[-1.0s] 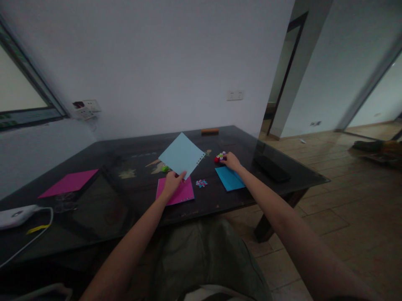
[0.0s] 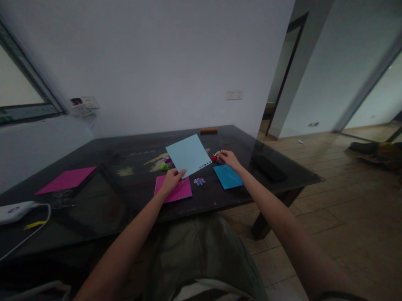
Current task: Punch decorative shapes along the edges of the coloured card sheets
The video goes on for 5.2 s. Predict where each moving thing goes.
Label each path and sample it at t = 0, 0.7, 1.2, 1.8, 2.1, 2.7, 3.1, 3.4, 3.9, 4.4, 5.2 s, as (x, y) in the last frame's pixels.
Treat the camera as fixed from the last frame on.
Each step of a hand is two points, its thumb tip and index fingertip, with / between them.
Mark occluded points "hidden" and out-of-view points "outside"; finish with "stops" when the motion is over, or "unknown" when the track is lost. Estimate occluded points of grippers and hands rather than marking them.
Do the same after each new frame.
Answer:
light blue card sheet: (188, 156) (194, 158) (196, 158) (218, 153) (233, 163) (234, 172) (234, 173) (234, 174) stops
left hand: (185, 171)/(184, 176) (182, 169)/(182, 173) (183, 169)/(181, 164) (206, 161)/(201, 155) (220, 171)/(220, 169) (222, 180)/(220, 173) (222, 180)/(220, 173) (222, 180)/(221, 174) (214, 172)/(211, 166) (217, 170)/(214, 165) (190, 165)/(192, 163)
right hand: (217, 153)/(216, 156) (209, 161)/(211, 160) (210, 161)/(212, 159) (233, 156)/(234, 155) (246, 163)/(246, 161) (247, 171)/(246, 168) (247, 171)/(246, 168) (246, 172)/(246, 168) (249, 170)/(247, 167) (248, 172)/(245, 168) (235, 164)/(232, 163)

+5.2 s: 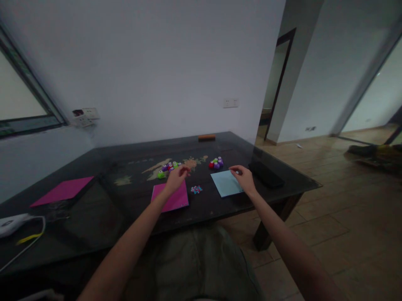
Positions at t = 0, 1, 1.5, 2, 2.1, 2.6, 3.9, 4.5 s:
pink card sheet: (171, 196) (168, 196) (168, 196) (168, 197) (168, 197) (168, 195) (172, 174) (187, 159)
left hand: (187, 173)/(190, 172) (169, 192)/(168, 183) (169, 192)/(167, 182) (168, 192)/(168, 182) (168, 192)/(168, 182) (164, 185)/(165, 180) (163, 181)/(164, 182) (161, 179)/(163, 183)
right hand: (231, 171)/(229, 171) (179, 192)/(180, 181) (179, 192)/(179, 178) (178, 192)/(178, 179) (179, 192)/(178, 180) (180, 192)/(180, 180) (183, 179)/(185, 179) (194, 166)/(196, 166)

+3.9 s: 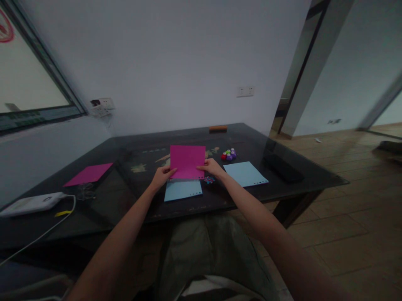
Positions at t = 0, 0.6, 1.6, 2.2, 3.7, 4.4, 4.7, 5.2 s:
pink card sheet: (187, 162) (202, 148) (208, 146) (209, 145) (208, 142) (205, 142) (204, 143) (201, 145)
red craft punch: hidden hidden (196, 158) (195, 157) (202, 165) stops
left hand: (177, 170)/(177, 171) (175, 168)/(176, 172) (200, 160)/(194, 159) (200, 159)/(198, 156) (203, 166)/(202, 163) (203, 166)/(202, 162) (203, 165)/(201, 163) (202, 163)/(200, 162)
right hand: (196, 168)/(198, 168) (207, 157)/(209, 157) (212, 154)/(212, 155) (212, 153)/(213, 154) (210, 153)/(212, 152) (209, 153)/(210, 152) (208, 154)/(209, 153) (206, 156)/(207, 156)

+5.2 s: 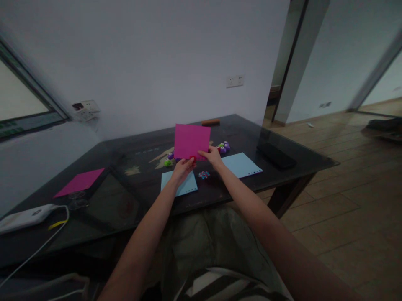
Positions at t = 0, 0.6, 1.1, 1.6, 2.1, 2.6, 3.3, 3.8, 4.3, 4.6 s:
pink card sheet: (192, 141) (194, 141) (195, 141) (197, 141) (198, 142) stops

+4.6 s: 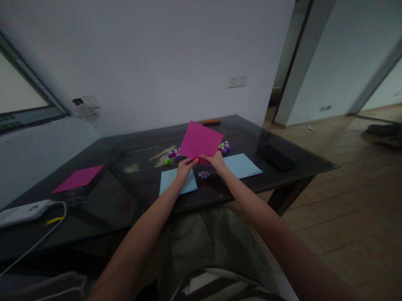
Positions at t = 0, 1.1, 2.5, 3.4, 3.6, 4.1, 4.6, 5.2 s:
pink card sheet: (201, 141) (204, 143) (205, 142) (212, 138) stops
red craft punch: (197, 160) (200, 161) (200, 160) (202, 164) (201, 165) (199, 165) (202, 167) (199, 163)
left hand: (199, 160)/(199, 159) (201, 162)/(202, 161) (202, 162)/(201, 160) (200, 165)/(205, 161) (198, 163)/(205, 162) (198, 159)/(204, 166) (205, 167)/(204, 167) (202, 163)/(202, 163)
right hand: (201, 156)/(204, 149) (204, 157)/(207, 152) (205, 157)/(208, 151) (209, 152)/(213, 147) stops

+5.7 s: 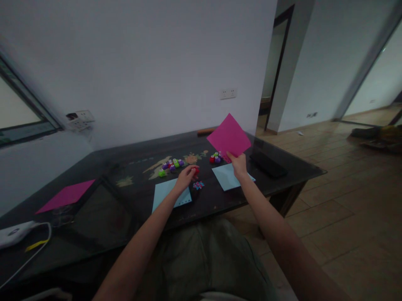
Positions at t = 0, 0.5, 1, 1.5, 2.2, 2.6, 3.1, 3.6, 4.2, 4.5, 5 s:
pink card sheet: (229, 138) (239, 143) (239, 143) (239, 143) (228, 149) (219, 153) (223, 154) (228, 163) (232, 173) stops
red craft punch: (196, 171) (204, 161) (224, 158) hidden hidden hidden hidden hidden (224, 159) stops
left hand: (197, 169)/(199, 168) (208, 166)/(209, 161) (226, 161)/(227, 157) unknown
right hand: (227, 152)/(229, 150) (235, 156)/(237, 154) (236, 156)/(237, 154) (235, 155)/(237, 154) (229, 162)/(230, 159) (227, 164)/(227, 163) (235, 158)/(236, 154) (241, 160)/(241, 157) (244, 168)/(242, 165) stops

